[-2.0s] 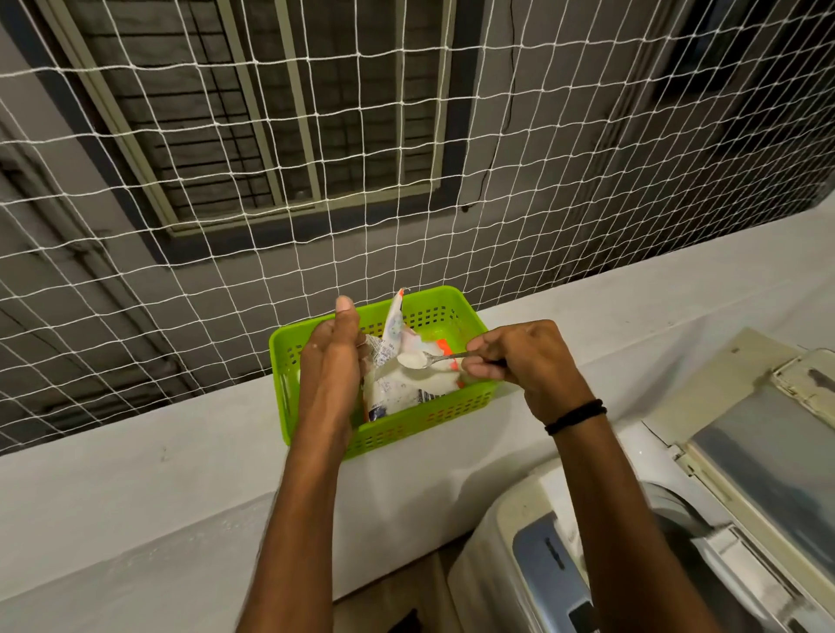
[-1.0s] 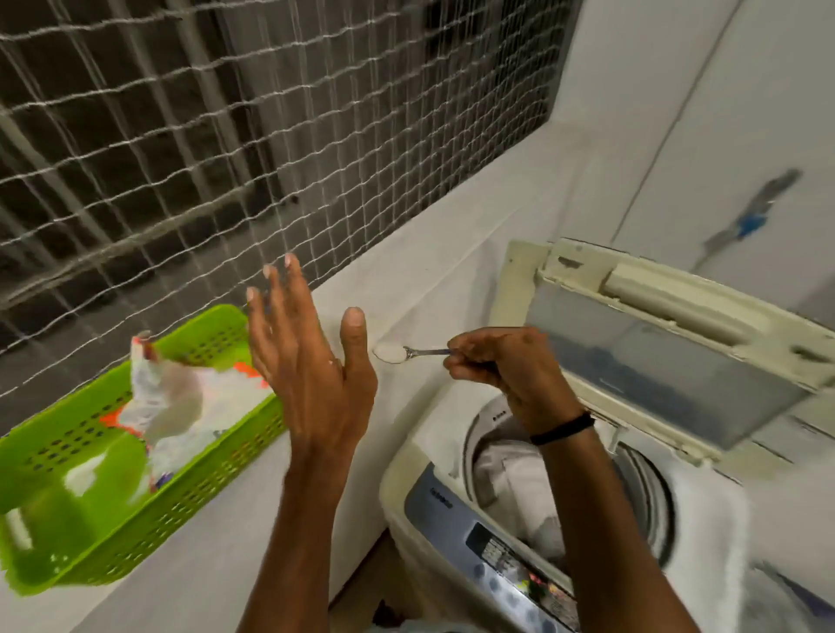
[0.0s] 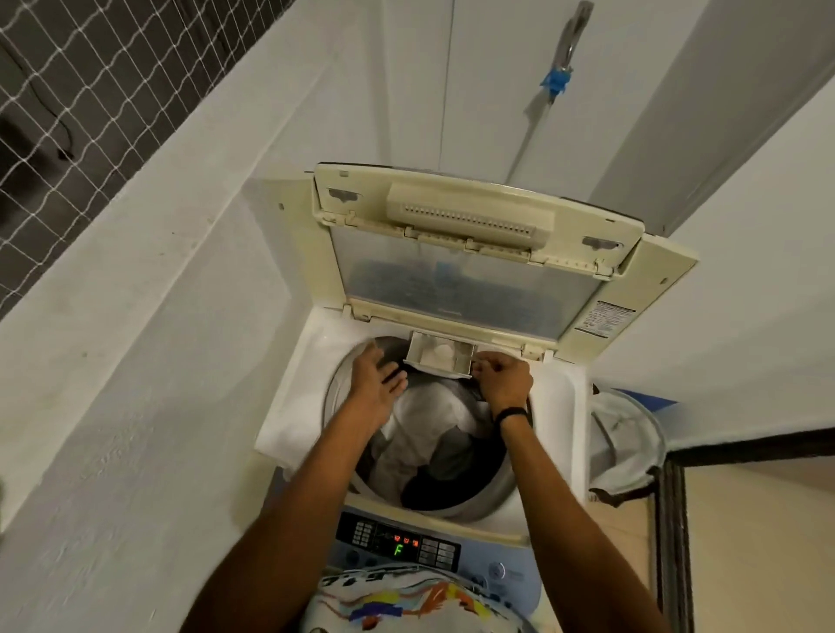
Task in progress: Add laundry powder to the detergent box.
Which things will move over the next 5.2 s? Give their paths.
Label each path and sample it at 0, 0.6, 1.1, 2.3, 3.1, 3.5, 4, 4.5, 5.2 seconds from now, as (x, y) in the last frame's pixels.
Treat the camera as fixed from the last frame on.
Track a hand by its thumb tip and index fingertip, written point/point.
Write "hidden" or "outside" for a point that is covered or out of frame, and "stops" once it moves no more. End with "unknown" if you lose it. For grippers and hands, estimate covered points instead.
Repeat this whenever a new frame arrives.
metal spoon: (463, 358) (452, 365) (452, 367) (334, 355) outside outside outside outside outside
left hand: (379, 339)/(392, 350) (396, 340)/(414, 354) (396, 339)/(411, 354) (204, 366)/(223, 350) outside outside outside outside outside
right hand: (478, 369)/(472, 363) (470, 381)/(460, 365) (469, 383)/(462, 368) (362, 372)/(357, 361) outside outside outside outside outside

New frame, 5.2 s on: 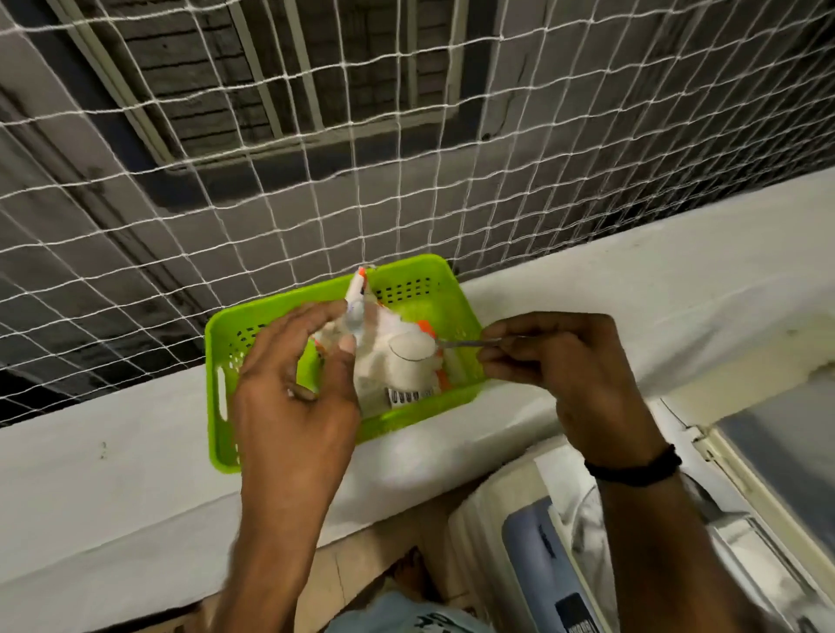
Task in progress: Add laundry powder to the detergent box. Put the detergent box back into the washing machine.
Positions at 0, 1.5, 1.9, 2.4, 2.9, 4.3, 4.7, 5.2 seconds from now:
metal spoon: (453, 345) (834, 616) outside outside (790, 498) (389, 370) (432, 393) (432, 393)
left hand: (344, 334)/(344, 306) (746, 510)/(736, 549) (746, 512)/(751, 555) (748, 498)/(747, 536) (681, 391)/(700, 398) (274, 262)/(321, 266) (389, 282)/(414, 285) (726, 480)/(697, 460)
right hand: (517, 345)/(492, 340) outside/(829, 628) outside outside (829, 537)/(807, 513) (430, 343)/(425, 341) (542, 364)/(531, 354) (803, 592)/(800, 597)

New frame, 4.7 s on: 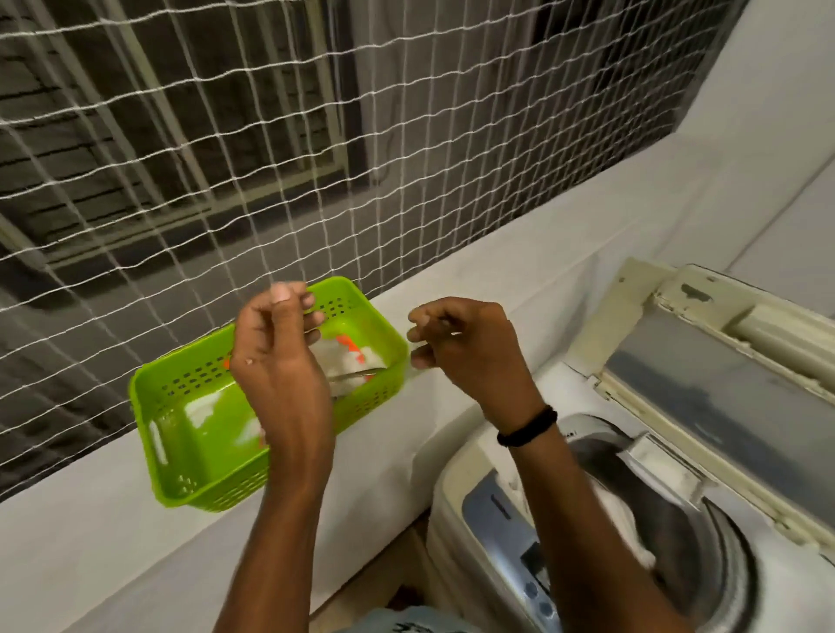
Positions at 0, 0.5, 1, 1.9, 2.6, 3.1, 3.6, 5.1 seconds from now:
white detergent box: (664, 470) (663, 463) (634, 471) (625, 479) (628, 478) (631, 475) (630, 475) hidden
folding washing machine lid: (731, 385) (731, 385) (731, 385) (731, 385) (731, 385) (731, 385) (731, 385) (759, 395)
left hand: (289, 291)/(311, 290) (598, 394)/(579, 388) (648, 463)/(629, 469) (642, 452)/(638, 453) (654, 446)/(646, 449) (655, 447)/(655, 448) (655, 441)/(649, 451) outside/(794, 312)
right hand: (434, 335)/(424, 330) (676, 464)/(675, 468) (682, 489)/(681, 492) (685, 475)/(690, 493) (690, 472)/(680, 480) (689, 466)/(685, 476) (689, 468)/(690, 485) outside

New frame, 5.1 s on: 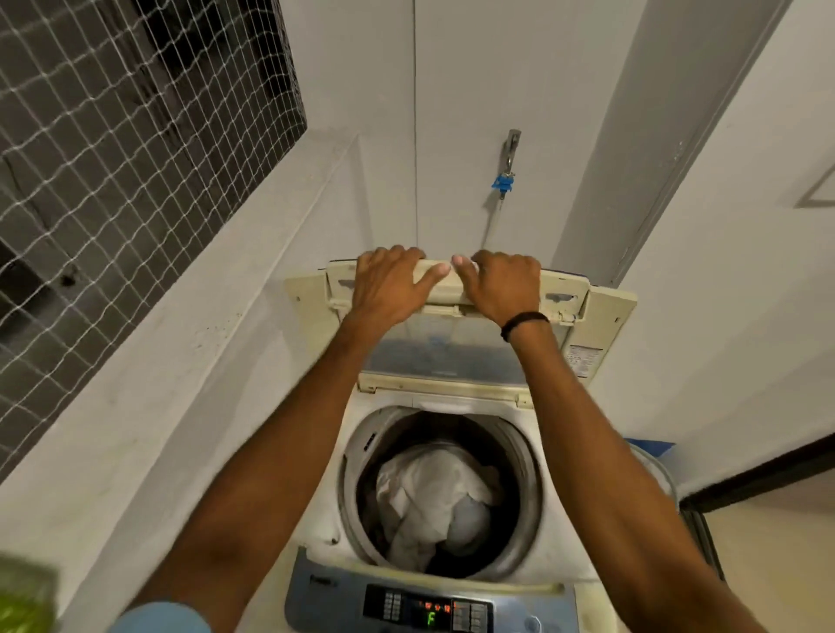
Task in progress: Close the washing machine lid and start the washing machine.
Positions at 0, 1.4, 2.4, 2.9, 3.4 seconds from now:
folding washing machine lid: (450, 329) (439, 452) stops
left hand: (444, 262)/(420, 263) outside/(402, 565) outside/(366, 576) outside/(376, 571) outside/(376, 573)
right hand: (460, 247)/(479, 262) outside/(544, 622) outside outside outside

